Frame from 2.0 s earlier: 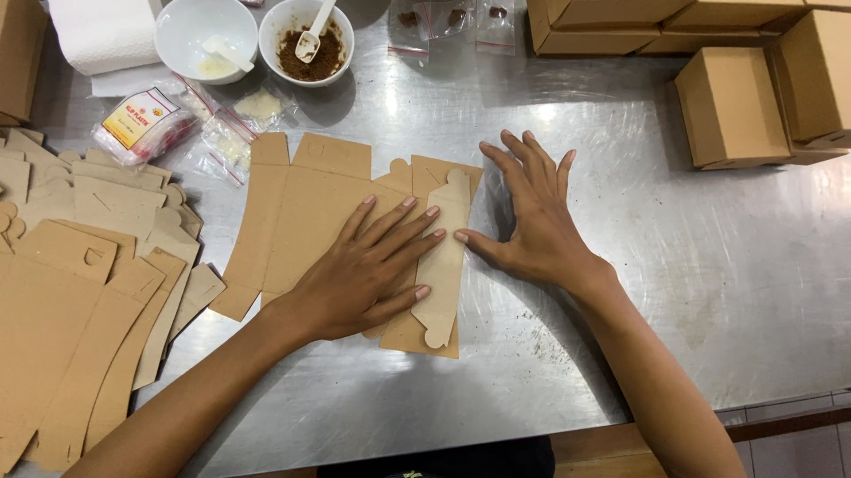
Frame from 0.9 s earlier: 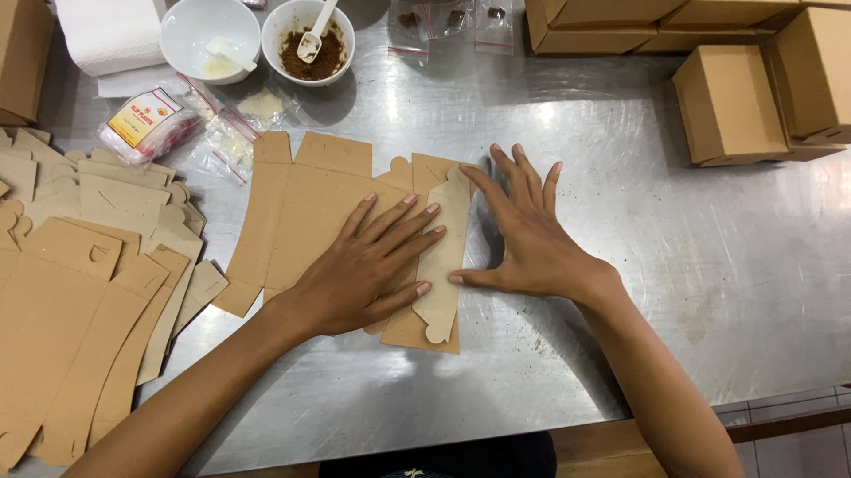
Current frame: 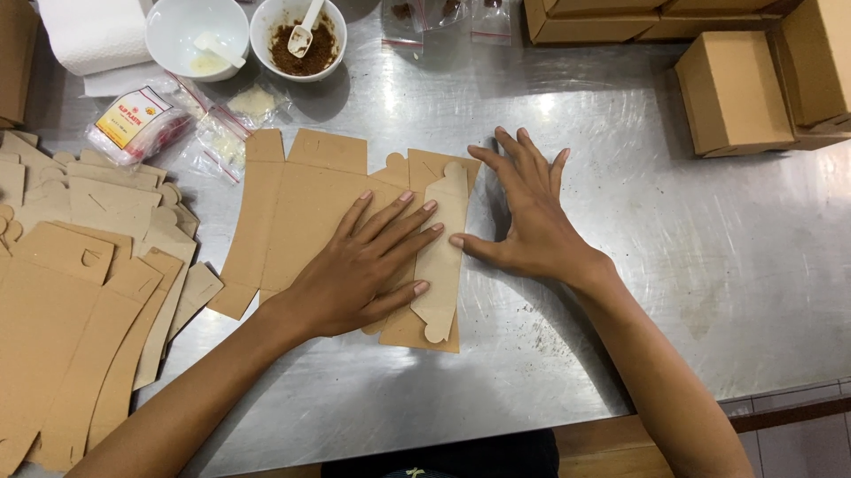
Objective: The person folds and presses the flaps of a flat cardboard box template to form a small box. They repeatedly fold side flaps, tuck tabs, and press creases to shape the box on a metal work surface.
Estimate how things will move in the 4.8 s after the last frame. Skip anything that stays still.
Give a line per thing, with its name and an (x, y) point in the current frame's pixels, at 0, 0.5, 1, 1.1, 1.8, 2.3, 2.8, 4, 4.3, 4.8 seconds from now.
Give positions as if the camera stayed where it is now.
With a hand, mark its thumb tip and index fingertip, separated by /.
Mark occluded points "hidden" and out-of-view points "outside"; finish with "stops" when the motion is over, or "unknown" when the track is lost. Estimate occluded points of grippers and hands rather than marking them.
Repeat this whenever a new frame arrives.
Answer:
left hand: (429, 288)/(444, 231) (429, 288)/(444, 231) (428, 288)/(443, 232) (427, 288)/(444, 232) (427, 287)/(442, 231) (428, 287)/(443, 231) (427, 288)/(442, 232) (429, 260)/(441, 228) (441, 259)/(441, 177) (443, 254)/(446, 202)
right hand: (454, 247)/(468, 153) (465, 206)/(486, 140) (452, 274)/(463, 160) (450, 290)/(458, 163) (446, 297)/(453, 164) (451, 238)/(476, 145) (453, 234)/(479, 143) (454, 280)/(456, 159) (457, 259)/(451, 159) (457, 257)/(449, 216)

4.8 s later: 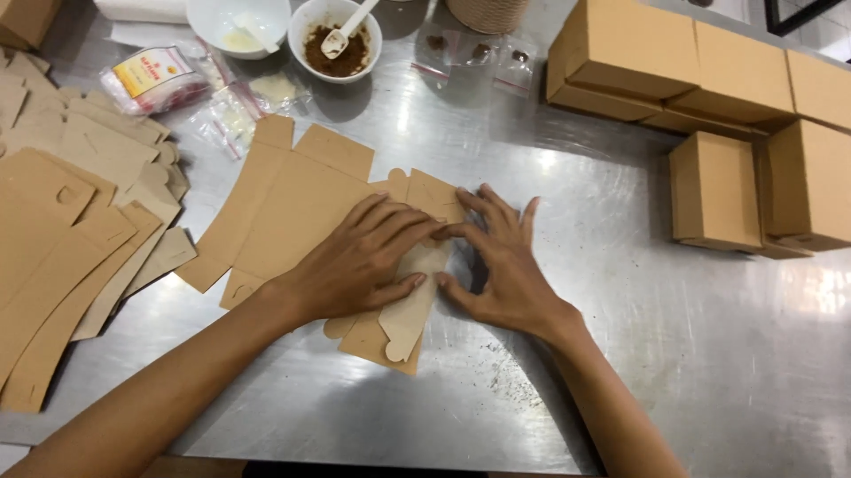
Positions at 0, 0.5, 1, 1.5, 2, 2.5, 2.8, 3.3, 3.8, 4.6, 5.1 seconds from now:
flat brown cardboard box template: (340, 239) (338, 254) stops
left hand: (423, 276)/(438, 226) (426, 331)/(435, 294) (425, 311)/(427, 298) (422, 308)/(425, 298) (424, 312)/(428, 298) (421, 308)/(426, 296) stops
right hand: (436, 282)/(438, 241) (462, 279)/(441, 264) (452, 272)/(438, 225) (438, 263)/(435, 213) (429, 243)/(437, 202) (439, 258)/(439, 207) (448, 274)/(442, 218) (444, 273)/(440, 218) (434, 257)/(437, 210) (440, 262)/(436, 215) (446, 275)/(439, 226)

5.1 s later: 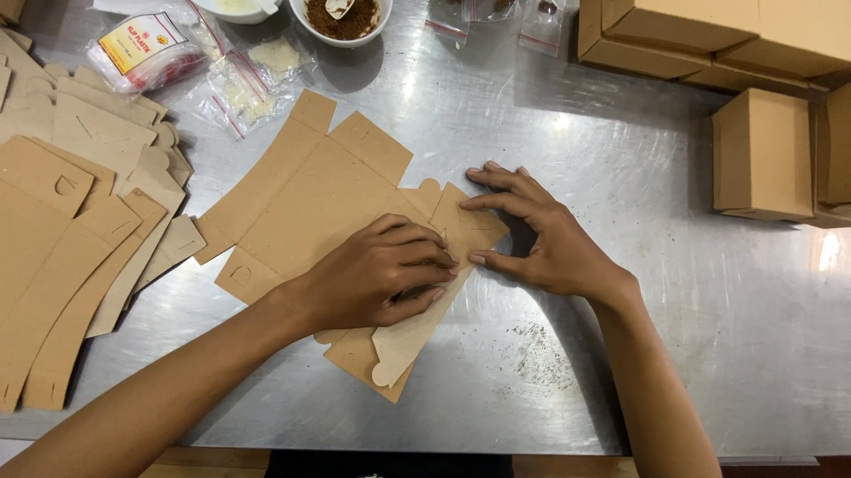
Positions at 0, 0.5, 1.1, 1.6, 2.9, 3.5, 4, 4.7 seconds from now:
left hand: (442, 293)/(448, 283) (441, 291)/(447, 281) (417, 307)/(450, 279) (386, 331)/(444, 280) (373, 350)/(445, 285) (394, 334)/(444, 277) (398, 340)/(442, 275) (403, 328)/(442, 275)
right hand: (469, 260)/(460, 207) (459, 251)/(458, 198) (449, 229)/(458, 194) (463, 252)/(460, 207) (452, 234)/(456, 210) (439, 259)/(430, 222) (401, 369)/(388, 234) (386, 334)/(388, 229)

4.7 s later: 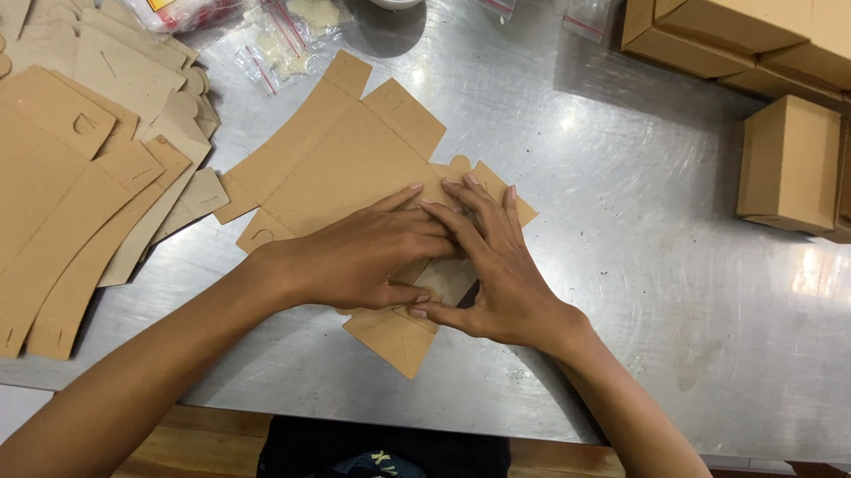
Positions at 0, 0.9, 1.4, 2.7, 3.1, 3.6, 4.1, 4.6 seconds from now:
left hand: (429, 307)/(472, 257) (431, 305)/(470, 257) (431, 303)/(473, 255) (436, 305)/(480, 254) (435, 306)/(479, 255) (437, 305)/(477, 256) (431, 306)/(479, 255) (474, 306)/(477, 261)
right hand: (412, 311)/(424, 204) (418, 321)/(426, 201) (418, 319)/(431, 198) (419, 322)/(447, 189) (427, 329)/(449, 190) (416, 321)/(446, 188) (399, 316)/(443, 185) (485, 269)/(488, 199)

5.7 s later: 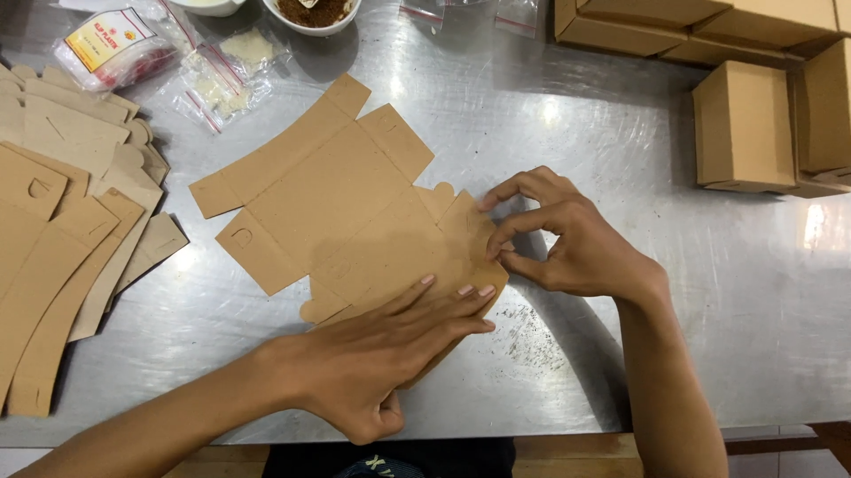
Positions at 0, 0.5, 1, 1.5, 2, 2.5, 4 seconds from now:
left hand: (388, 410)/(491, 326) (408, 408)/(451, 359) (407, 397)/(452, 356) (424, 382)/(471, 332) (424, 368)/(475, 322) (423, 369)/(472, 327) (422, 362)/(468, 327)
right hand: (495, 257)/(490, 262) (498, 296)/(463, 238) (506, 302)/(466, 235) (496, 291)/(462, 236) (492, 287)/(466, 237) (514, 302)/(470, 238) (513, 299)/(471, 238)

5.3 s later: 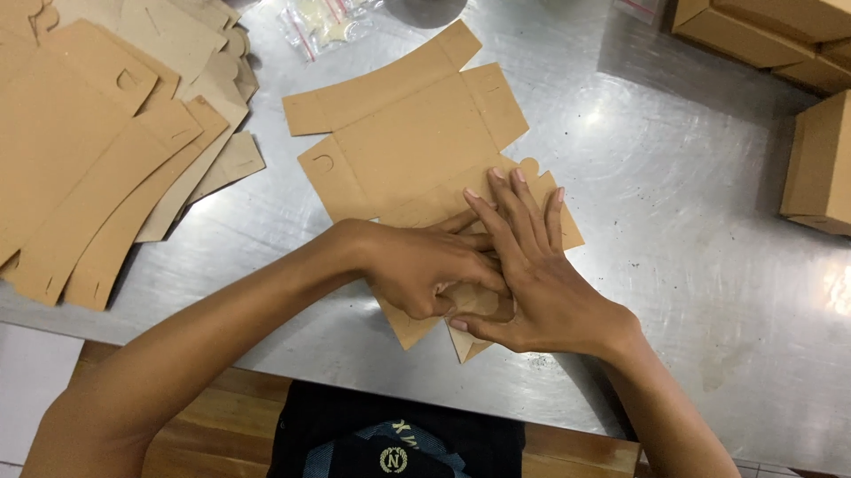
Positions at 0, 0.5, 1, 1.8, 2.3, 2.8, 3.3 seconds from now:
left hand: (449, 311)/(501, 316) (455, 316)/(490, 313) (452, 314)/(490, 313) (465, 303)/(460, 312) (469, 305)/(476, 312) (472, 310)/(488, 317) (471, 307)/(471, 317)
right hand: (450, 324)/(470, 194) (448, 357)/(469, 193) (450, 363)/(464, 197) (445, 315)/(470, 190) (450, 345)/(466, 194) (453, 358)/(463, 196) (445, 326)/(470, 191)

